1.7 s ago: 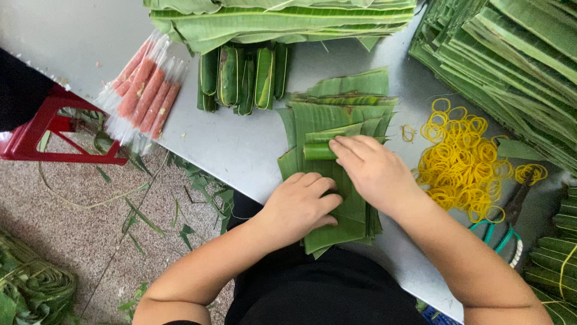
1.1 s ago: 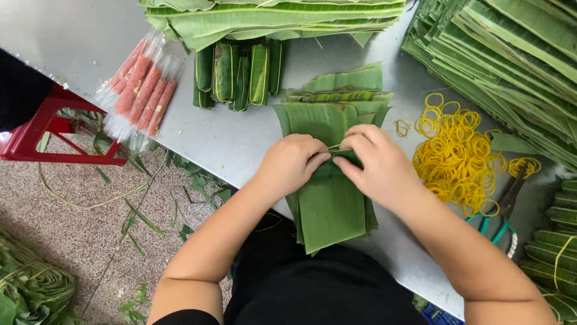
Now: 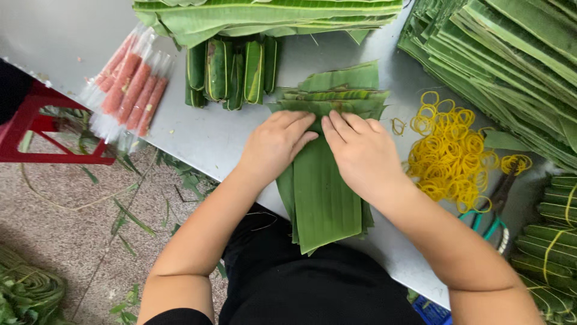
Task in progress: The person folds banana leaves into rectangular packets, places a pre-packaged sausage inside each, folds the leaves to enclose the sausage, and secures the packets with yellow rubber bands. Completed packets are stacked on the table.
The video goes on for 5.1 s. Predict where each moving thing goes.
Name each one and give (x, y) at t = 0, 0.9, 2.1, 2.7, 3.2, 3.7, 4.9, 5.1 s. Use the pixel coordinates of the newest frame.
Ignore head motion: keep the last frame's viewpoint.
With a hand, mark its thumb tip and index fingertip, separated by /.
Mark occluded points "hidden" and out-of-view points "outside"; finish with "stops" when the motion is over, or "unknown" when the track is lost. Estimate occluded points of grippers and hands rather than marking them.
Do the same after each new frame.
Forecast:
rolled banana leaf packet: (319, 125) (322, 162) (325, 189) (346, 175) (354, 176) (332, 175) (261, 117) (317, 178)
yellow rubber band: hidden hidden hidden hidden hidden hidden (310, 157) (359, 155)
left hand: (314, 137)/(312, 116) (326, 171)/(326, 165) (315, 176)/(347, 180) (337, 201)/(353, 142) (349, 198)/(358, 143) (332, 212)/(327, 136) (276, 139)/(280, 96) (341, 184)/(303, 149)
right hand: (338, 145)/(328, 118) (332, 211)/(327, 162) (329, 183)/(329, 168) (356, 156)/(347, 153) (380, 155)/(361, 149) (387, 128)/(391, 125) (338, 229)/(337, 221) (384, 158)/(350, 136)

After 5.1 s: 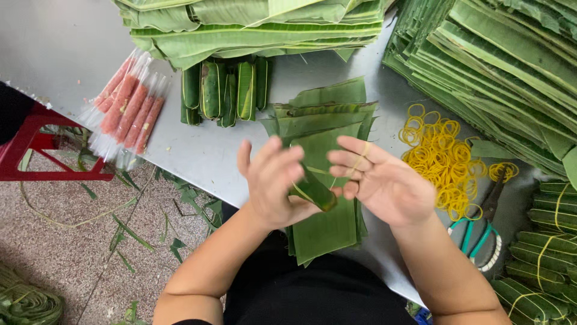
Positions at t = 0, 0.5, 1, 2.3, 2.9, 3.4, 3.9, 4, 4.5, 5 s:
rolled banana leaf packet: (313, 188) (325, 167) (306, 209) hidden hidden (239, 94) stops
light green banana leaf strip: hidden hidden hidden (246, 77) (241, 104) (150, 116) (247, 139) (246, 139) (314, 146) (90, 230)
wide pale banana leaf piece: hidden hidden hidden (322, 19) (324, 58) (431, 56) (304, 10) (279, 1) hidden hidden
yellow rubber band: (353, 164) (338, 176) (313, 208) hidden hidden hidden hidden hidden hidden hidden
thin pale leaf rib: hidden hidden hidden hidden hidden hidden hidden (243, 56) (285, 46) (285, 46)
left hand: (337, 193)/(298, 160) (344, 197)/(315, 130) (299, 245)/(320, 170) (260, 105)/(264, 82) (251, 122)/(269, 115) (167, 140)/(177, 130) (248, 152)/(250, 135) (249, 160)/(250, 136) (302, 177)/(307, 165) (39, 227)/(63, 211)
right hand: (378, 166)/(345, 145) (335, 203)/(327, 168) (338, 161)/(322, 175) (318, 107)/(304, 73) (308, 167)/(286, 149) (515, 31)/(520, 10) unknown

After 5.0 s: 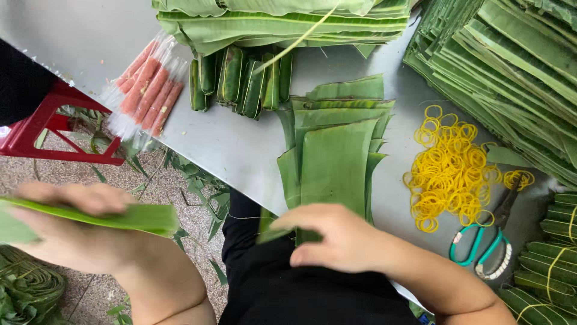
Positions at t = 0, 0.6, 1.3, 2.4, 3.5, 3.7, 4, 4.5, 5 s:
light green banana leaf strip: (99, 217) (316, 205) (370, 190) (329, 170) (339, 164) stops
plastic-wrapped pink sausage: hidden hidden hidden (142, 76) (301, 187) (326, 183) (334, 193) (339, 192) (328, 175)
left hand: (50, 211)/(73, 195) (292, 161)/(321, 165) (336, 248)/(341, 204) (156, 99)/(146, 88) (309, 196)/(313, 178) (307, 181)/(315, 171) (304, 191)/(310, 193) (327, 217)/(330, 193) (332, 194)/(331, 178)
right hand: (303, 241)/(296, 214) (327, 242)/(313, 204) (392, 183)/(389, 170) (329, 213)/(313, 191) (335, 206)/(326, 178) (344, 200)/(341, 190) (357, 198)/(354, 208) (353, 223)/(349, 196) (348, 194)/(348, 175)

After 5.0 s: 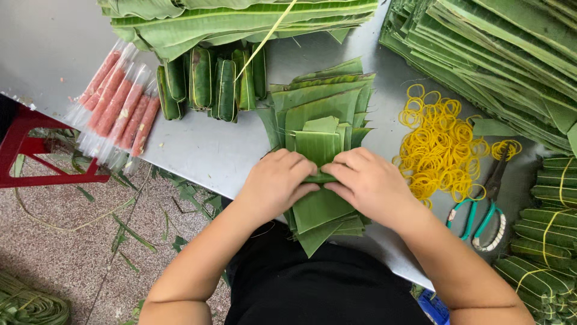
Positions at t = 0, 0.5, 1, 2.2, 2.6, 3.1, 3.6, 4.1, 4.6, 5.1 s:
banana leaf wrapper: (323, 108) (323, 108) (323, 108) (320, 140) (321, 128) (301, 162) (321, 172) (309, 185) (311, 230) (328, 212)
plastic-wrapped pink sausage: (307, 169) (295, 154) hidden hidden hidden hidden hidden hidden hidden hidden
left hand: (314, 188)/(310, 172) (321, 231)/(319, 212) (318, 186)/(318, 175) (316, 154)/(315, 131) (316, 142)/(316, 108) (321, 170)/(317, 140) (327, 191)/(321, 132) (314, 231)/(308, 161) (305, 217)/(341, 215) (325, 238)/(331, 174)
right hand: (330, 187)/(327, 167) (329, 164)/(325, 146) (330, 191)/(331, 176) (330, 155)/(327, 135) (331, 142)/(327, 115) (327, 161)/(317, 133) (315, 208)/(322, 154) (317, 234)/(314, 182) (319, 218)/(314, 204) (342, 178)/(331, 170)

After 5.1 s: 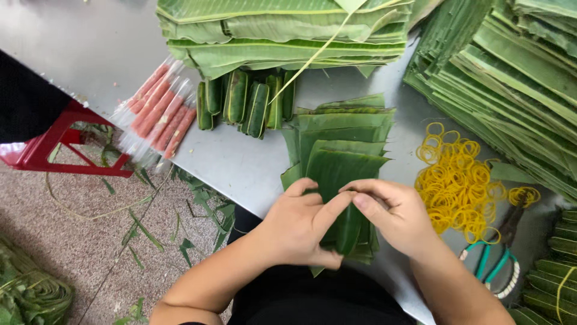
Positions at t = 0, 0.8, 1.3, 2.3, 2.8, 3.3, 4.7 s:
banana leaf wrapper: (348, 226) (338, 206) (332, 198) (326, 181) (327, 221) (346, 210) hidden
yellow rubber band: hidden hidden (434, 154) (325, 177) (357, 190) (363, 215) hidden
thin pale leaf rib: (312, 59) (312, 59) (312, 59) (312, 59) (312, 59) (312, 59) (389, 99)
left hand: (336, 253)/(349, 191) (341, 244)/(331, 169) (333, 241)/(328, 165) (313, 193)/(330, 152) (341, 239)/(310, 188) (342, 246)/(349, 170) (288, 175)/(318, 127)
right hand: (359, 197)/(348, 188) (417, 134)/(424, 134) (414, 146)/(417, 147) (333, 225)/(332, 213) (349, 205)/(341, 165) (364, 203)/(343, 182) (377, 136)/(364, 129)

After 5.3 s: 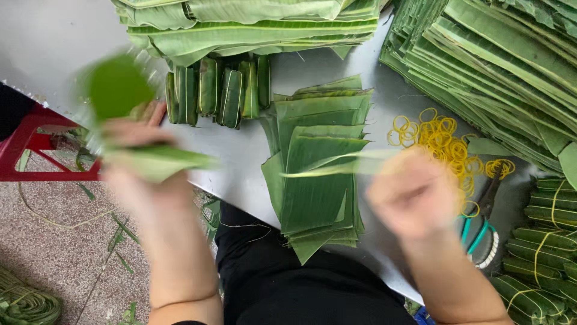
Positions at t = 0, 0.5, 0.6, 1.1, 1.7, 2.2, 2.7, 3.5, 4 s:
long banana leaf strip: (144, 135) (68, 224) (83, 219) (237, 158) (314, 113) (296, 100) (377, 154) (324, 225) (338, 154)
dark green banana leaf piece: (317, 188) (317, 188) (317, 188) (320, 181) (329, 184) (314, 169) (336, 203) (322, 245) (355, 207)
left hand: (123, 126)/(124, 131) outside outside/(1, 197) (229, 176)/(244, 156) (303, 167)/(324, 158) (304, 159)/(321, 157) (331, 208)/(348, 195) (333, 226)/(342, 211) (210, 152)/(201, 142)
right hand: (425, 157)/(427, 181) (305, 246)/(291, 202) (307, 238)/(296, 197) (327, 180)/(339, 132) (364, 150)/(368, 136) (377, 217)/(363, 216) (392, 161)/(390, 143) (326, 221)/(342, 201) (347, 191)/(343, 180)

